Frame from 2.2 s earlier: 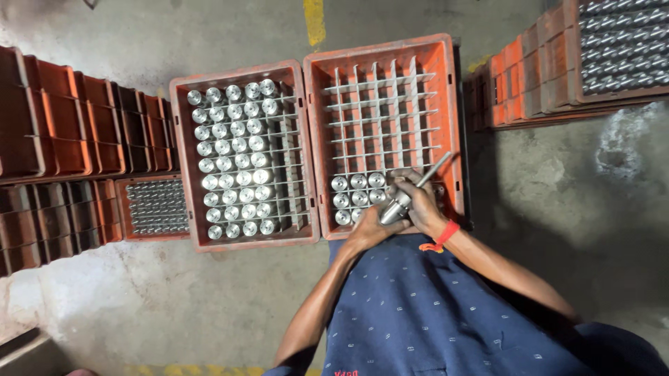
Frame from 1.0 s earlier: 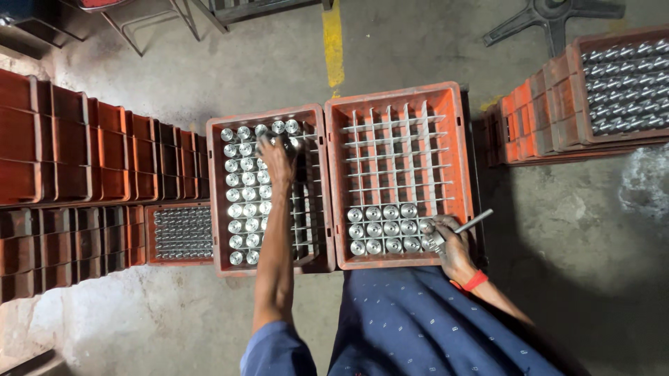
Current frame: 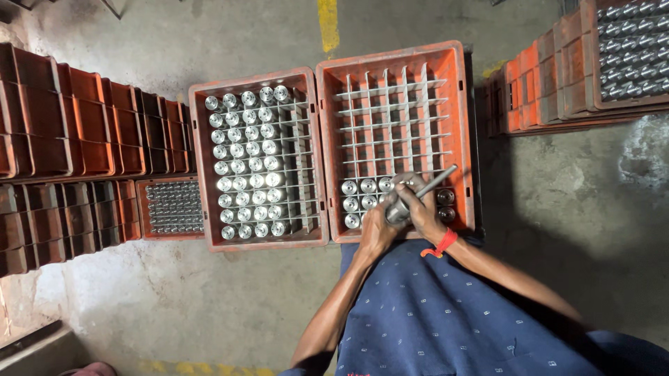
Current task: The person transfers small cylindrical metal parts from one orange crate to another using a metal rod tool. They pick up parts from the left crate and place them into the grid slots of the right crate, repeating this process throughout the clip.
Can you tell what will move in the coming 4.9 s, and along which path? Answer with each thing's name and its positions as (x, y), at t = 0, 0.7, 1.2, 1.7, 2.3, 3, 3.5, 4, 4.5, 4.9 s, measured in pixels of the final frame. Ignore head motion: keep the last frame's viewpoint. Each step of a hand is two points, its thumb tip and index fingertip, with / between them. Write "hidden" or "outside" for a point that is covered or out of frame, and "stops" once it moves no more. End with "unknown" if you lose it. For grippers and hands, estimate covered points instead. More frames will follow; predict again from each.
metal rod tool with cylindrical head: (423, 190) (471, 183) (463, 196) (449, 200) (430, 196) (499, 193) (472, 195) (442, 211) (426, 223) (465, 201)
shiny metal cylinder: (396, 214) (408, 185) (420, 181) stops
shiny metal cylinder: (281, 93) (281, 93) (285, 94) (282, 126) (401, 218) (432, 182) (439, 179) stops
shiny metal cylinder: (278, 229) (278, 229) (278, 229) (278, 229) (278, 229) (278, 229) (283, 222) (287, 216) (392, 245) (356, 192)
left hand: (408, 221)/(396, 198) (404, 198)/(412, 183) (292, 98)/(269, 82) (285, 134)/(284, 123) (415, 230)/(409, 210) (421, 200)/(433, 181) (285, 219)/(277, 214) (309, 207)/(294, 217) (405, 262)/(402, 249) (364, 212)/(358, 189)
right hand: (396, 187)/(395, 183) (452, 175)/(452, 169) (442, 190)/(440, 184) (428, 195)/(426, 189) (403, 191)/(401, 187) (479, 181)/(479, 174) (452, 186)/(450, 180) (420, 206)/(417, 198) (396, 217)/(394, 214) (443, 190)/(444, 182)

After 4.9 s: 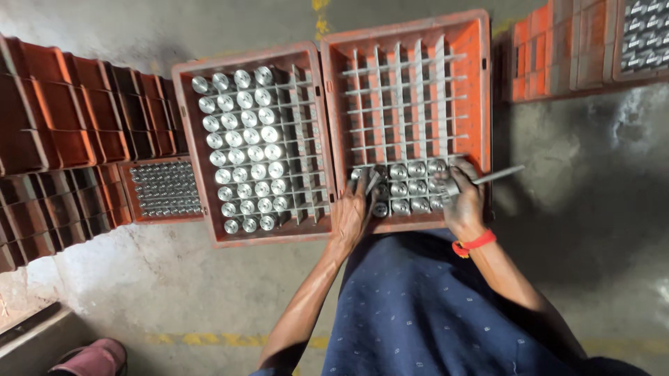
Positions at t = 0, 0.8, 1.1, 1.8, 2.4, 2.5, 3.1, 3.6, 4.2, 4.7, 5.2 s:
metal rod tool with cylindrical head: (476, 182) (481, 187) (489, 182) (486, 183) (478, 155) (480, 158) (467, 178) (451, 177) (443, 170) (483, 162) (462, 177)
shiny metal cylinder: (365, 178) (355, 157) stops
shiny metal cylinder: (280, 204) (270, 198) (275, 198) (457, 223) (381, 176) (374, 155) stops
shiny metal cylinder: (278, 186) (278, 186) (278, 186) (278, 186) (278, 186) (278, 186) (277, 184) (286, 191) (423, 204) (391, 150) (394, 149)
left hand: (371, 195)/(364, 171) (276, 198)/(252, 185) (282, 197)/(256, 185) (455, 219)/(441, 208) (387, 188)/(373, 163) (359, 173)/(366, 140) (287, 188)/(267, 176) (304, 176)/(298, 173) (431, 210)/(423, 188) (372, 173)/(388, 148) (285, 166)/(264, 151)
right hand: (453, 170)/(454, 162) (457, 183)/(455, 178) (465, 180)/(462, 175) (459, 179)/(456, 173) (453, 147)/(455, 139) (460, 145)/(462, 139) (444, 169)/(442, 164) (428, 173)/(424, 167) (416, 170)/(413, 165) (458, 156)/(458, 147) (439, 172)/(438, 167)

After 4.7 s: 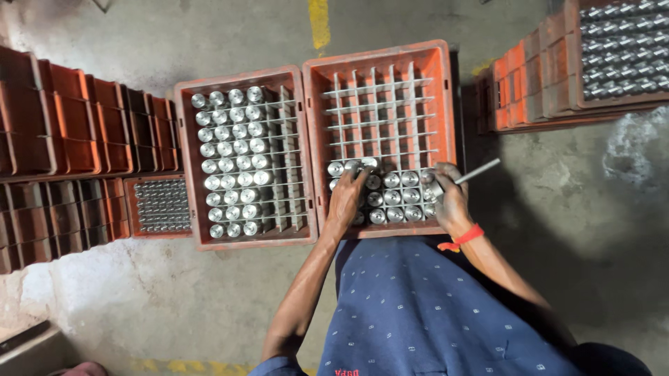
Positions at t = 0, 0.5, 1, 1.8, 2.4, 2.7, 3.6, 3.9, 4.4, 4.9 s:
metal rod tool with cylindrical head: (460, 181) (443, 196) (421, 194) (433, 182) (462, 187) (450, 197) (415, 182) (420, 189) (478, 180) (455, 194)
shiny metal cylinder: (262, 178) (262, 177) (303, 195) (408, 216) (390, 162) stops
shiny metal cylinder: (259, 161) (259, 161) (259, 161) (259, 161) (259, 161) (260, 160) (378, 213) (396, 218) (409, 162) (409, 159)
left hand: (356, 189)/(369, 166) (275, 182)/(257, 167) (310, 188)/(314, 186) (420, 229)/(411, 213) (354, 182)/(362, 161) (272, 163)/(252, 149) (386, 224)/(379, 208) (407, 233)/(401, 220) (399, 179)/(411, 155) (271, 148)/(247, 132)
right hand: (437, 175)/(436, 167) (421, 191)/(420, 186) (398, 196)/(394, 187) (409, 186)/(405, 180) (439, 183)/(438, 177) (428, 190)/(427, 186) (387, 183)/(386, 175) (393, 193)/(391, 188) (455, 171)/(455, 164) (433, 187)/(432, 181)

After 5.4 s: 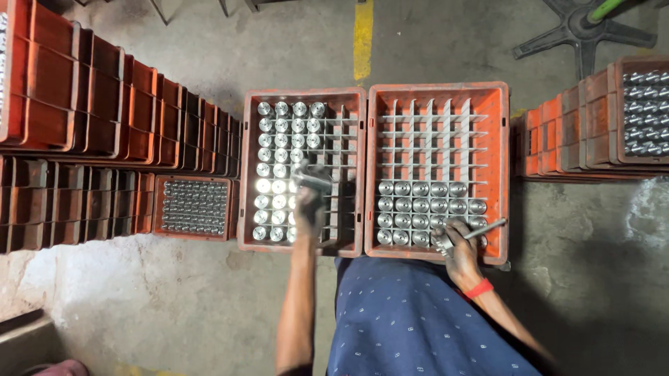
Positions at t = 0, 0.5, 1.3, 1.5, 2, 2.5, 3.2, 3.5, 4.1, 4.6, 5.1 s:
metal rod tool with cylindrical head: (468, 235) (454, 219) (493, 223) (543, 220) (523, 241) (484, 240) (447, 217) (450, 215) (492, 222) (489, 243) (465, 221)
shiny metal cylinder: (311, 179) (421, 245) (466, 245) (462, 205) (477, 191) stops
shiny metal cylinder: (313, 141) (313, 141) (313, 141) (313, 141) (313, 141) (315, 142) (414, 245) (427, 245) (384, 172) stops
shiny metal cylinder: (314, 125) (314, 125) (314, 125) (314, 125) (314, 125) (314, 125) (314, 125) (314, 125) (314, 125) (318, 127) (376, 198)
left hand: (314, 191)/(313, 171) (430, 259)/(424, 245) (471, 263)/(462, 247) (460, 221)/(450, 196) (380, 183)/(379, 171) (326, 145)/(302, 130) (421, 257)/(414, 241) (439, 261)/(427, 244) (369, 181)/(380, 163) (328, 128)/(307, 112) (392, 200)/(385, 196)
right hand: (448, 227)/(446, 220) (426, 214)/(426, 210) (470, 220)/(469, 212) (520, 205)/(521, 197) (500, 227)/(500, 220) (464, 231)/(462, 225) (420, 215)/(419, 209) (425, 217)/(421, 212) (470, 211)/(472, 206) (468, 231)/(466, 224) (440, 215)/(437, 209)

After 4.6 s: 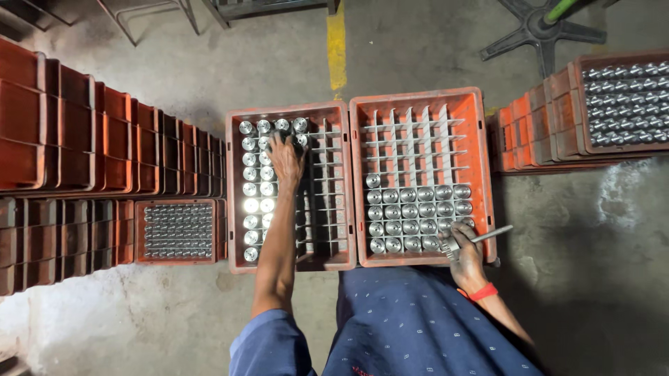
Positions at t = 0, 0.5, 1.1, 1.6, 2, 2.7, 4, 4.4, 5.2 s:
metal rod tool with cylindrical head: (476, 240) (451, 221) (431, 216) (473, 215) (485, 241) (459, 232) (478, 221) (474, 228) (435, 217)
shiny metal cylinder: (300, 141) (365, 207) (413, 247) (386, 181) stops
shiny metal cylinder: (300, 124) (300, 124) (300, 124) (300, 124) (300, 124) (332, 179) (403, 181) stops
shiny metal cylinder: (285, 236) (285, 236) (285, 236) (285, 236) (285, 236) (285, 236) (285, 236) (284, 236) (387, 237)
left hand: (309, 141)/(288, 127) (380, 207)/(373, 204) (426, 258)/(412, 245) (371, 196)/(385, 172) (314, 140)/(302, 132) (344, 176)/(342, 177) (379, 199)/(389, 178) (288, 246)/(275, 228) (396, 239)/(381, 225)
right hand: (455, 231)/(453, 224) (427, 218)/(424, 213) (408, 220)/(405, 216) (452, 206)/(451, 200) (464, 231)/(463, 224) (440, 227)/(438, 219) (456, 211)/(456, 204) (454, 220)/(452, 215) (411, 214)/(408, 209)

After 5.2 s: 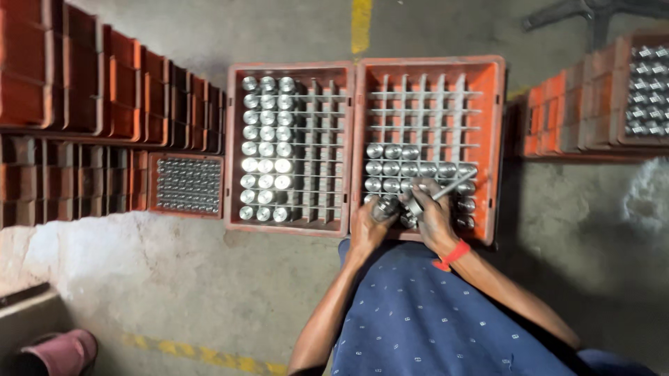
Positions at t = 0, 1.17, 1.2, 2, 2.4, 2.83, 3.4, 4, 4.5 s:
metal rod tool with cylindrical head: (439, 194) (494, 212) (494, 214) (456, 210) (452, 195) (485, 195) (505, 210) (466, 209) (451, 197)
shiny metal cylinder: (385, 210) (429, 152) stops
shiny metal cylinder: (280, 214) (280, 214) (280, 214) (278, 207) (413, 221) (438, 219) (448, 152) stops
shiny metal cylinder: (282, 182) (282, 182) (282, 182) (282, 182) (282, 182) (282, 182) (282, 182) (282, 182) (397, 214)
left hand: (396, 214)/(382, 197) (378, 185)/(378, 172) (367, 189)/(366, 176) (296, 207)/(281, 194) (423, 235)/(415, 221) (445, 231)/(433, 212) (407, 172)/(411, 154) (288, 188)/(273, 172) (400, 221)/(395, 204)
right hand: (414, 189)/(412, 183) (472, 201)/(472, 194) (471, 203)/(472, 196) (433, 206)/(431, 201) (425, 191)/(424, 186) (463, 189)/(462, 183) (484, 196)/(486, 190) (444, 201)/(443, 196) (425, 192)/(423, 186)

